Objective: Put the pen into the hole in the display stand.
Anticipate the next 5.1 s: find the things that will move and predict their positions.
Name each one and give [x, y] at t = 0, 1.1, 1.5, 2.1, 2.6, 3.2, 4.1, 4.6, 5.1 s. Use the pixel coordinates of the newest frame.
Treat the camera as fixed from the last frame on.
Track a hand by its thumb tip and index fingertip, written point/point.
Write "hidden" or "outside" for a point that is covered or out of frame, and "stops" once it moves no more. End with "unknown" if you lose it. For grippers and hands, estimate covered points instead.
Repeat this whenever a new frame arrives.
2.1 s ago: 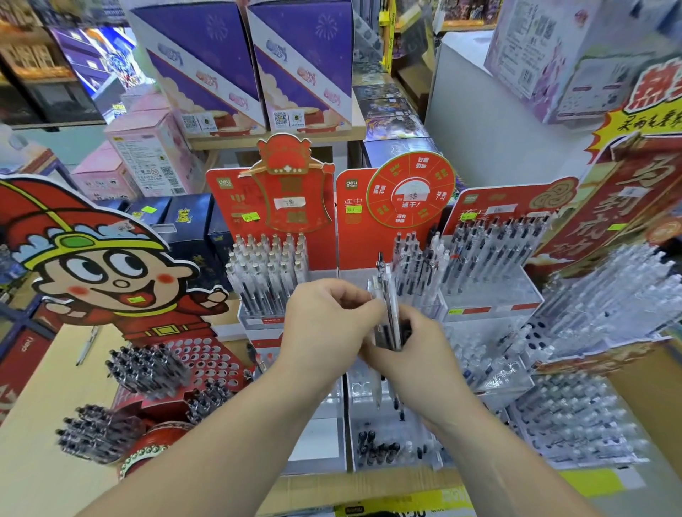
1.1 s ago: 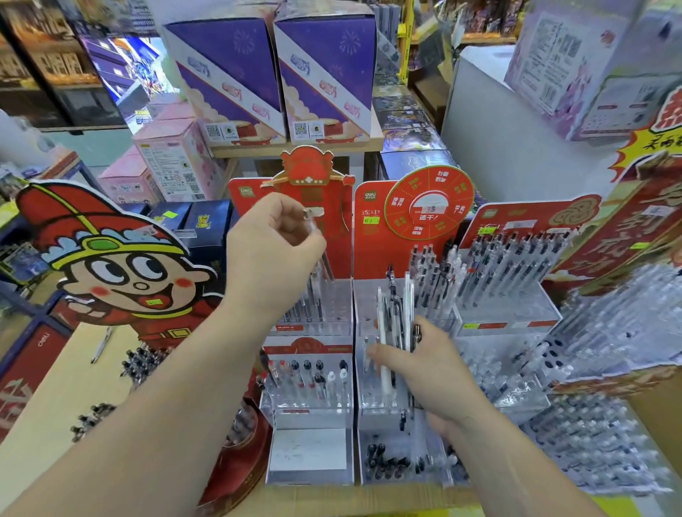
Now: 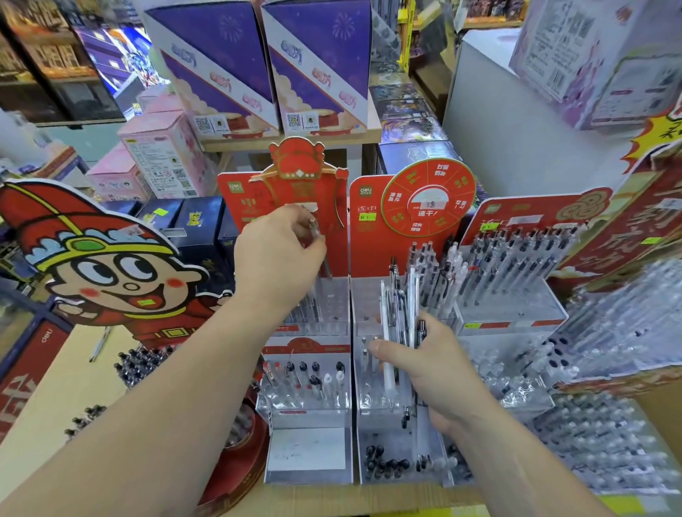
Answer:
bunch of pens: [404, 339] [409, 341] [412, 343] [421, 350] [438, 373] [525, 441] outside outside outside
clear pen with pale top: [320, 245] [324, 270] [329, 272] [338, 276] [346, 279] [346, 279] hidden hidden hidden
white translucent pen: hidden hidden hidden hidden [435, 335] [474, 317] outside [644, 418] [639, 410]
left hand: [320, 232]/[315, 221] [326, 245]/[317, 238] [325, 238]/[314, 239] [336, 242]/[314, 244] [445, 318]/[422, 346] [465, 271]/[467, 278] outside [647, 407]/[630, 396] [641, 401]/[622, 390]
right hand: [362, 332]/[389, 293] [371, 335]/[404, 293] [380, 336]/[411, 294] [383, 343]/[406, 299] [408, 389]/[410, 360] [480, 421]/[483, 402] outside outside outside

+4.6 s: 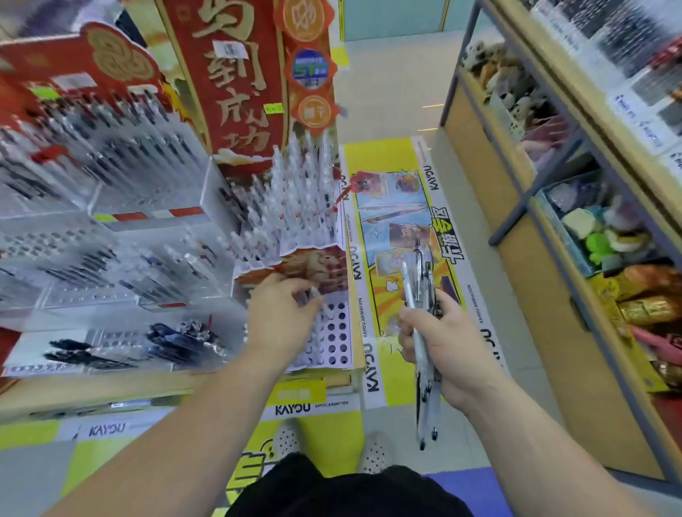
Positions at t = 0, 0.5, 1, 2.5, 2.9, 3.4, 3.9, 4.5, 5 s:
bunch of pens: [424, 341] [411, 347] [414, 349] [416, 354] [416, 359] [408, 357] [407, 377] [420, 366] [426, 369]
white translucent pen: hidden hidden hidden hidden hidden [388, 312] [364, 337] [319, 294] [325, 309]
left hand: [322, 294]/[315, 285] [321, 289]/[312, 280] [323, 289]/[320, 287] [319, 297]/[315, 292] [323, 292]/[325, 297] [364, 297]/[369, 305] [357, 314]/[357, 322] [319, 286]/[316, 276] [326, 309]/[325, 299]
right hand: [398, 312]/[406, 309] [385, 320]/[389, 313] [387, 322]/[390, 313] [388, 325]/[389, 313] [387, 329]/[389, 318] [378, 332]/[381, 318] [373, 347]/[368, 341] [391, 331]/[389, 331] [397, 335]/[394, 335]

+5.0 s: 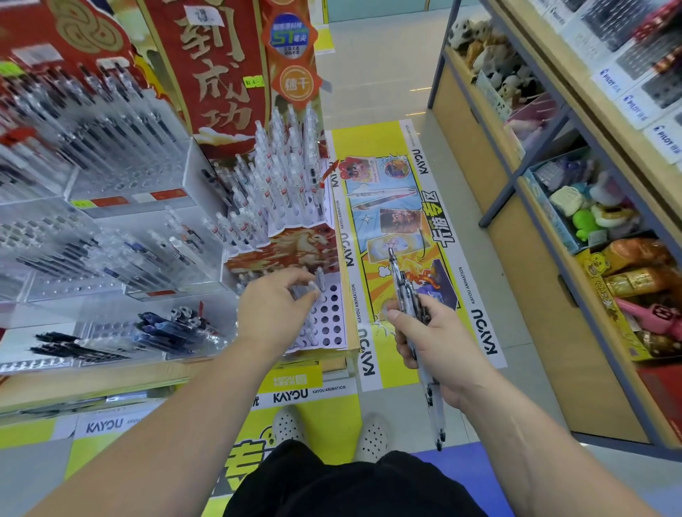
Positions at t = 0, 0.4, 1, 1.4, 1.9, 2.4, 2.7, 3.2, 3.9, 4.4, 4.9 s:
bunch of pens: [419, 343] [415, 340] [382, 344] [285, 361] outside outside outside outside outside outside outside
clear pen with black clip: hidden hidden [345, 288] [223, 304] outside outside outside outside outside outside outside
left hand: [318, 290]/[317, 280] [316, 288]/[312, 282] [341, 272]/[346, 290] [210, 281]/[228, 283] outside outside outside outside outside outside outside
right hand: [389, 312]/[387, 311] [384, 310]/[383, 310] [341, 326]/[343, 322] [233, 328]/[229, 317] outside outside outside outside outside outside outside

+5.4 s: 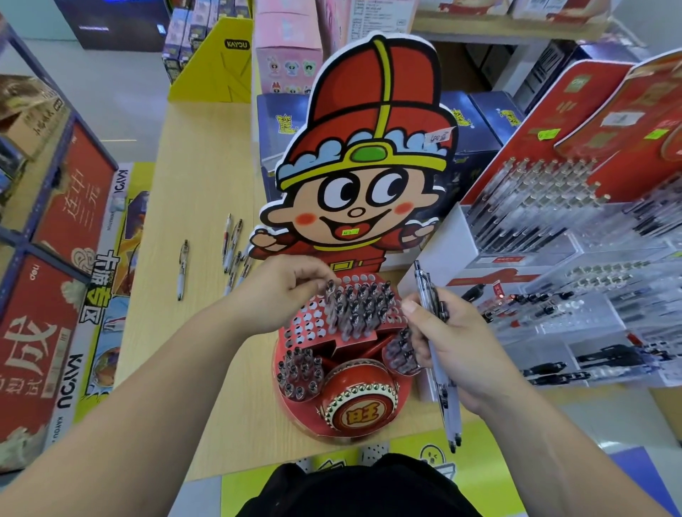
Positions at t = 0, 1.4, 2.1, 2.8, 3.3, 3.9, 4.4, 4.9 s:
bunch of pens: [438, 354] [425, 348] [456, 344] [461, 339] [458, 345] [461, 349] [457, 345] [447, 350]
clear pen with black clip: hidden hidden [371, 242] [342, 279] [345, 288] [345, 291] [341, 287] [346, 298]
left hand: [323, 280]/[340, 283] [351, 256]/[361, 258] [344, 203]/[358, 205] [344, 252]/[345, 259] [352, 258]/[352, 261] [351, 265]/[353, 266] [351, 258]/[324, 288] [352, 275]/[354, 285]
right hand: [405, 301]/[405, 307] [382, 311]/[390, 311] [401, 302]/[423, 305] [415, 292]/[428, 300] [414, 299]/[425, 305] [419, 299]/[429, 308] [417, 294]/[425, 308] [438, 271]/[407, 302]

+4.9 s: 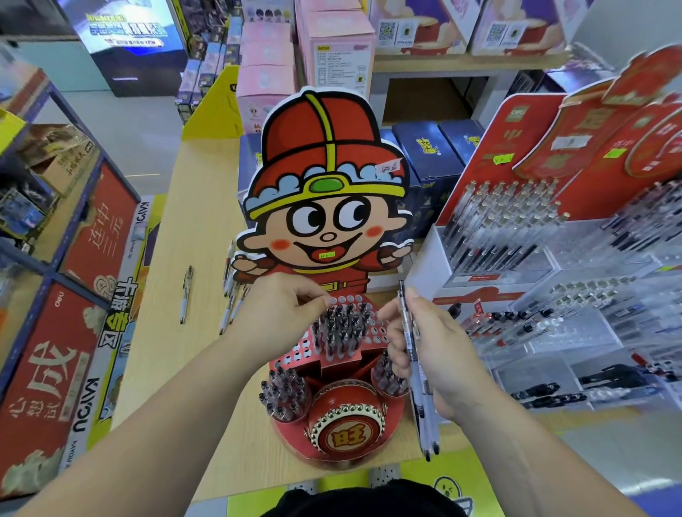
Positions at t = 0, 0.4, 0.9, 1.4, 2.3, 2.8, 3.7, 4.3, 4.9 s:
bunch of pens: [418, 368] [410, 369] [416, 360] [419, 352] [457, 365] [454, 368] [449, 376] [439, 314] hidden
clear pen with black clip: hidden hidden [381, 296] [366, 279] [342, 274] [337, 291] [342, 311] hidden hidden
left hand: [329, 296]/[331, 306] [364, 274]/[367, 285] [373, 273]/[378, 278] [355, 261]/[356, 265] [333, 256]/[341, 247] [339, 273]/[340, 279] [345, 284]/[342, 302] [426, 317]/[416, 318] [329, 276]/[330, 270]
right hand: [406, 290]/[380, 321] [362, 327]/[366, 328] [380, 296]/[373, 321] [374, 289]/[379, 313] [432, 279]/[429, 315] [423, 283]/[421, 316] [424, 287]/[417, 320] [449, 236]/[411, 266] [425, 235]/[423, 234]

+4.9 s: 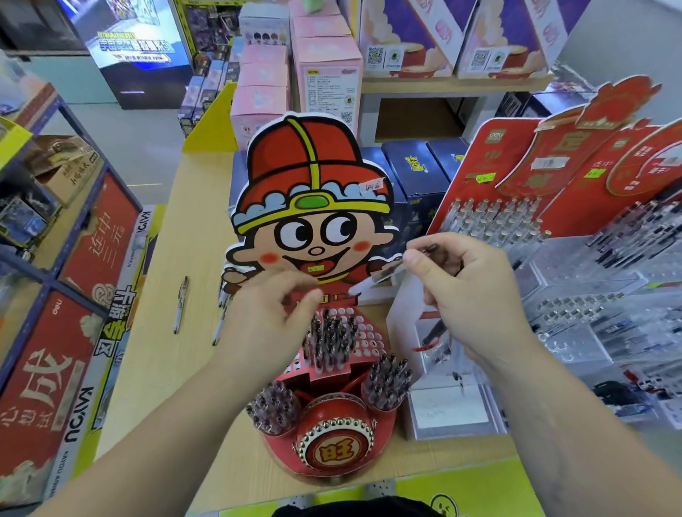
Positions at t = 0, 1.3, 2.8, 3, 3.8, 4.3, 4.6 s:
clear pen with black clip: [392, 271] [344, 311] [406, 277] [397, 282] [362, 301] [355, 310] [355, 314]
white-grip pen with silver tip: hidden hidden [392, 283] [381, 289] [299, 293] stops
left hand: [316, 289]/[318, 283] [320, 304]/[328, 308] [389, 308]/[391, 341] [378, 311]/[370, 340] [300, 310]/[297, 329] [298, 312]/[290, 337] [299, 313]/[294, 337]
right hand: [409, 251]/[406, 250] [341, 297]/[332, 295] [407, 259]/[403, 253] [401, 267]/[399, 262] [372, 293]/[359, 281] [360, 303]/[345, 290] [359, 305]/[344, 293]

